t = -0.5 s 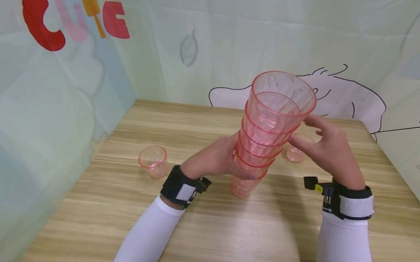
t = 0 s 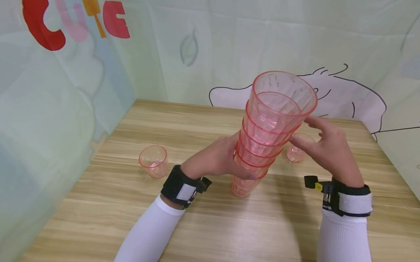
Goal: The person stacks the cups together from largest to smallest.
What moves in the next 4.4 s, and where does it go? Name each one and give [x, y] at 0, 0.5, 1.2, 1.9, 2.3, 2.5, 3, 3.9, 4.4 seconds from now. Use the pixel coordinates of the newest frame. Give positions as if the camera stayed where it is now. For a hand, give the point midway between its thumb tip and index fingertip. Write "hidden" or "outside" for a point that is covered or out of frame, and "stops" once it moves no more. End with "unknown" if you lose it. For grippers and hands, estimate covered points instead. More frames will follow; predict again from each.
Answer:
small clear pink plastic cup: [299, 148] [299, 148] [299, 148] [299, 148] [299, 148] [299, 148] [298, 147] [299, 141] [302, 137]
right hand: [284, 128] [286, 129] [287, 131] [289, 135] [290, 137] [289, 138] [291, 139] [291, 133] [294, 128]

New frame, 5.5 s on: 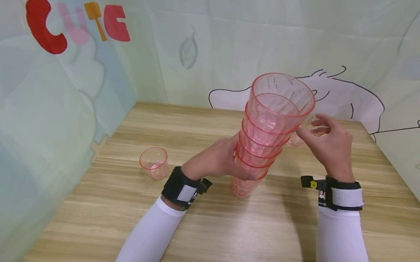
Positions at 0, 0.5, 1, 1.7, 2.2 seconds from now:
small clear pink plastic cup: [306, 131] [307, 130] [308, 126] [311, 122] [314, 117]
right hand: [297, 120] [297, 119] [298, 117] [301, 114] [306, 111]

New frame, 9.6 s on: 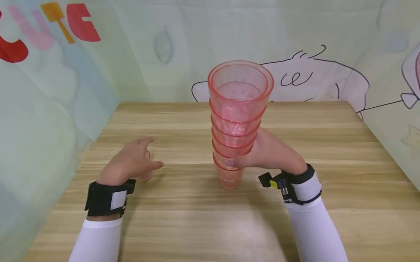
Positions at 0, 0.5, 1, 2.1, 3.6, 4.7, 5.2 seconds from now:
small clear pink plastic cup: [144, 163] [145, 162] [148, 158] [161, 132] [156, 114] [135, 84] [132, 64]
left hand: [152, 151] [144, 159] [148, 152] [163, 125] [143, 106] [121, 82] [131, 59]

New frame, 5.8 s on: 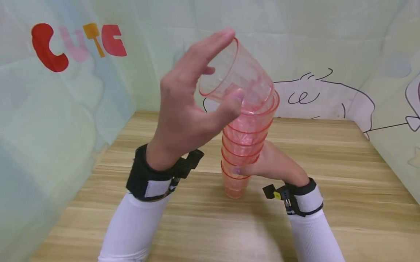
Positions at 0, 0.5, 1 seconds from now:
small clear pink plastic cup: [238, 79] [246, 84] hidden
left hand: [227, 65] [248, 71] unknown

